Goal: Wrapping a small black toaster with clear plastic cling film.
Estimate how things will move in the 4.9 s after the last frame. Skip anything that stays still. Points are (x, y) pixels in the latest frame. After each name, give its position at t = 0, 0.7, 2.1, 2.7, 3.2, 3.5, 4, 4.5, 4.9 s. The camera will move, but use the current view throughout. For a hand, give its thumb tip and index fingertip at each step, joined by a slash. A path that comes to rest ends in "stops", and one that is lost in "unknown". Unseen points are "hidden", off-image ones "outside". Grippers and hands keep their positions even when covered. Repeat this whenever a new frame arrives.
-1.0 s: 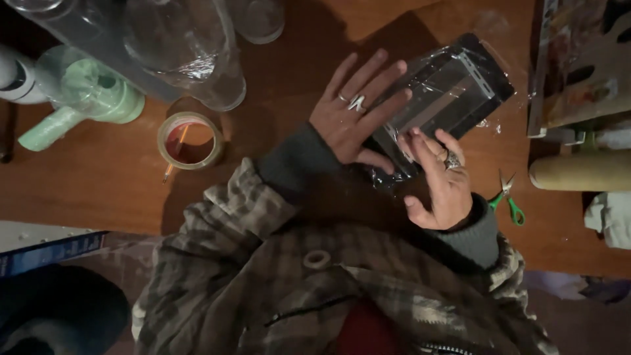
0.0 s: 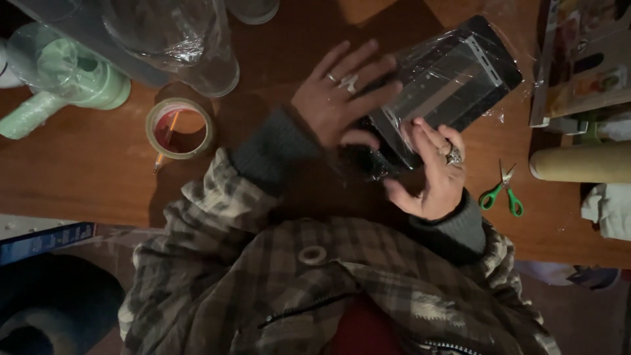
black toaster wrapped in cling film: (446, 92) (444, 89) (444, 92) (420, 53) (415, 54) (417, 53) (415, 56) stops
left hand: (378, 152)/(398, 84) (370, 144)/(394, 76) (372, 136)/(391, 93) (354, 154)/(324, 140) (325, 134)/(314, 136) (318, 125)/(302, 125) (366, 179)/(370, 170) (345, 119)/(347, 141) (330, 105)/(335, 115)
right hand: (385, 176)/(415, 126) (392, 162)/(412, 129) (411, 165)/(416, 135) (365, 107)/(375, 82) (361, 113)/(374, 84) stops

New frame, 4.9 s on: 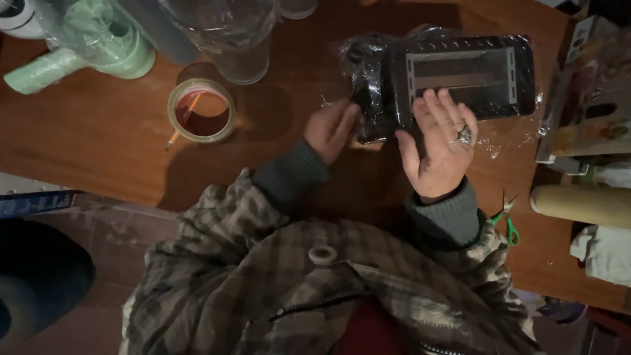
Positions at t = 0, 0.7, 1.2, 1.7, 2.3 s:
left hand: (360, 112)/(361, 122) (379, 156)/(373, 109) (361, 139)/(360, 92) (374, 153)/(379, 85) (373, 162)/(382, 99)

